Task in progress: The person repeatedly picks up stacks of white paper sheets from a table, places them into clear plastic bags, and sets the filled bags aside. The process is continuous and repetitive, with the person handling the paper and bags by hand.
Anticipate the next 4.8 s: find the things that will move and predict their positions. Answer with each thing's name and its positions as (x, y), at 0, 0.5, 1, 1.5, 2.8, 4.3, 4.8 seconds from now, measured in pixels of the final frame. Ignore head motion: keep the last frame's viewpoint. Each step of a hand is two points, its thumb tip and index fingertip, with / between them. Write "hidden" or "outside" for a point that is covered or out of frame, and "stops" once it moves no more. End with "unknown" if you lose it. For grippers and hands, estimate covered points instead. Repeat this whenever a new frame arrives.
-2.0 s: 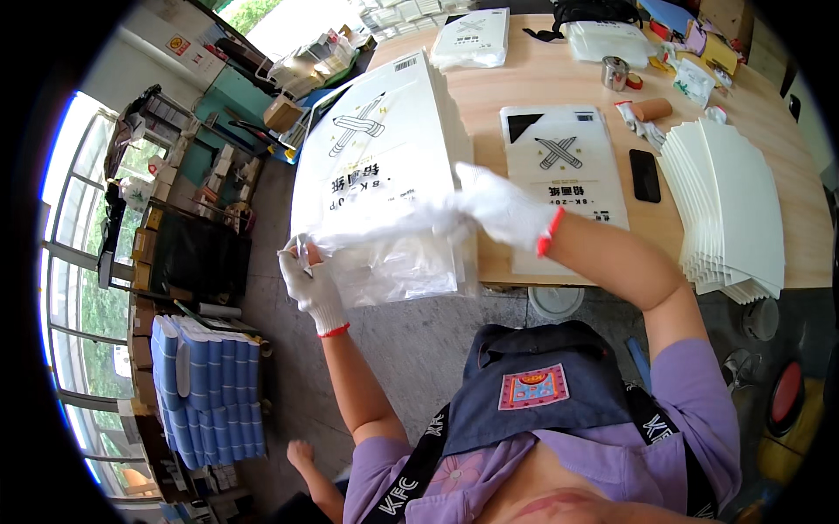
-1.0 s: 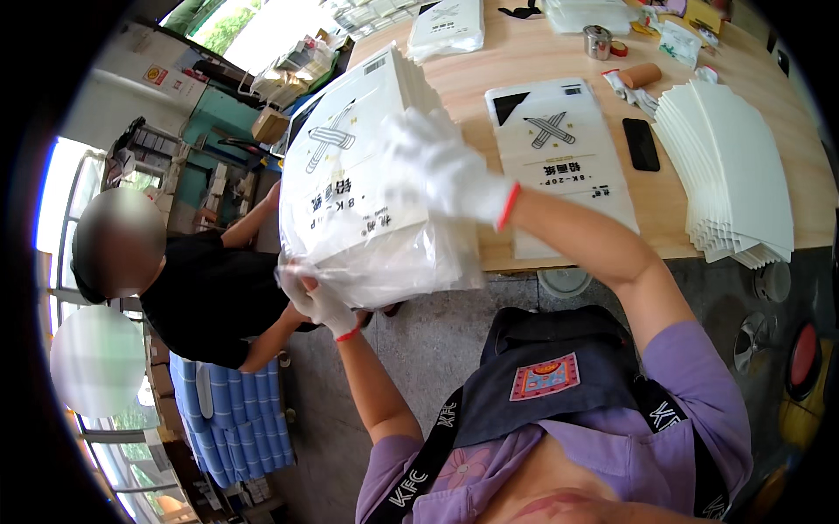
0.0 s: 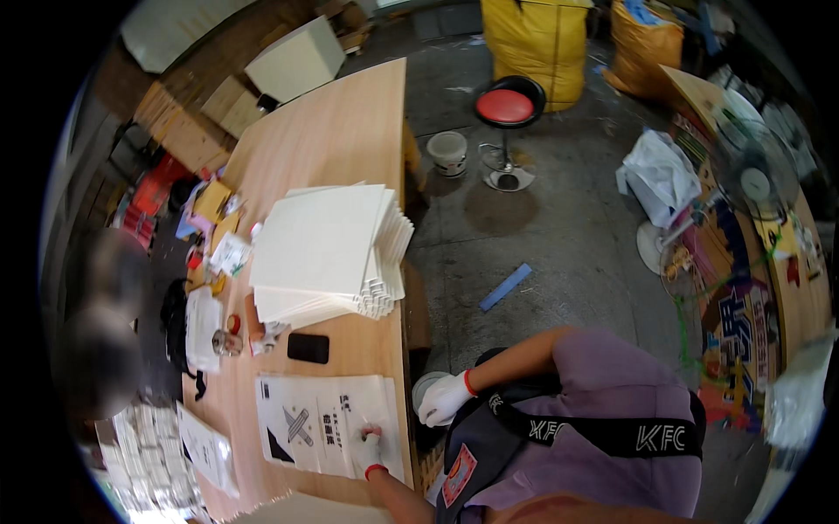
clear plastic bag with pencil print: (325, 424) (327, 423) (331, 429) (326, 426) (354, 422) (328, 420) (322, 450)
thin stack of white paper sheets: (317, 240) (317, 240) (317, 240) (317, 240) (317, 240) (344, 315) (381, 389)
left hand: (375, 429)/(372, 431) (341, 435)/(348, 437) (307, 444)/(296, 436) (331, 426)/(322, 423) (427, 410)/(422, 400) (391, 387)/(352, 363) (384, 422)/(361, 398)
right hand: (433, 426)/(433, 424) (366, 426)/(374, 425) (384, 389)/(387, 384) (378, 384)/(386, 380) (391, 430)/(387, 418) (375, 354)/(374, 342) (408, 370)/(407, 363)

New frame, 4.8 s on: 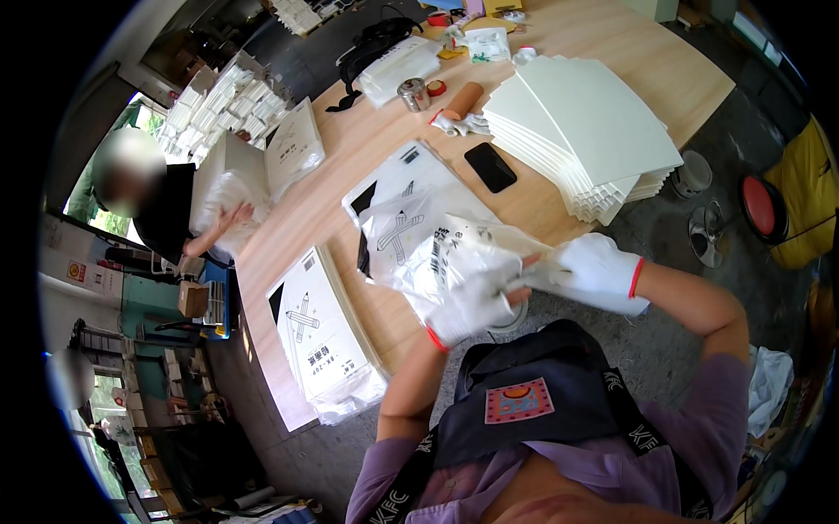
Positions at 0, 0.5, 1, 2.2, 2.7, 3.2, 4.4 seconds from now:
clear plastic bag with pencil print: (433, 249) (446, 233) (458, 257) (354, 310) (321, 334) stops
thin stack of white paper sheets: (524, 259) (457, 228) (468, 274) (351, 299) (318, 324) stops
clear plastic bag with pencil print: (406, 210) (406, 210) (406, 210) (406, 210) (406, 210) (406, 210) (442, 228)
left hand: (512, 287)/(523, 252) (523, 270)/(537, 251) (446, 333)/(442, 339) (342, 387)/(332, 379) (317, 380)/(308, 382) (348, 345)/(326, 332) (400, 221)/(399, 208)
right hand: (565, 274)/(567, 268) (490, 267)/(484, 245) (542, 284)/(554, 285) (446, 332)/(443, 335) (376, 353)/(402, 356) (428, 374)/(442, 373) (499, 256)/(508, 260)

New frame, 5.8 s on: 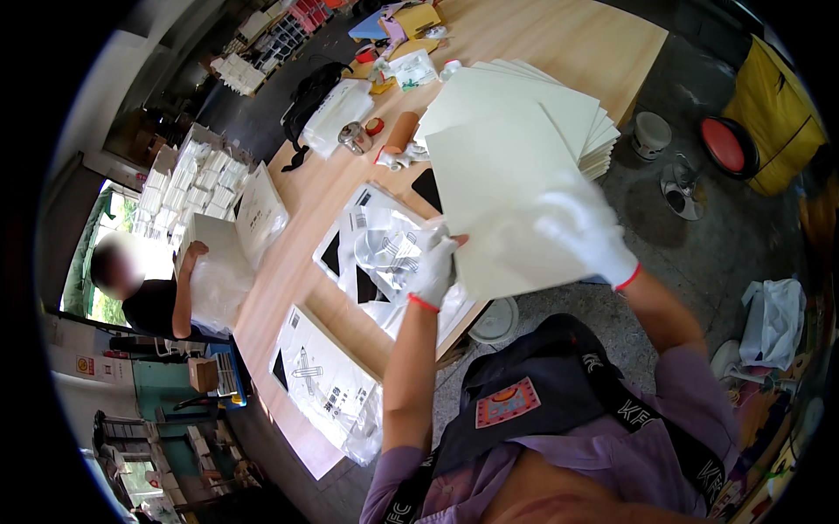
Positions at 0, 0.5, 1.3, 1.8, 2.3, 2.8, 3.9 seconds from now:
clear plastic bag with pencil print: (391, 255) (419, 277) (410, 246) (429, 300) (434, 301) (433, 290) (324, 383)
thin stack of white paper sheets: (511, 203) (515, 208) (423, 240) (440, 304) (430, 296) (426, 280) (318, 374)
left hand: (465, 234)/(466, 217) (493, 277)/(475, 233) (496, 288)/(501, 275) (481, 353)/(477, 345) (452, 381)/(443, 383) (431, 351)/(433, 349) (443, 298)/(441, 297)
right hand: (546, 230)/(545, 209) (526, 239)/(531, 226) (430, 270)/(421, 260) (508, 285)/(512, 270) (527, 314)/(539, 313) (511, 284)/(510, 291) (470, 346)/(473, 353)

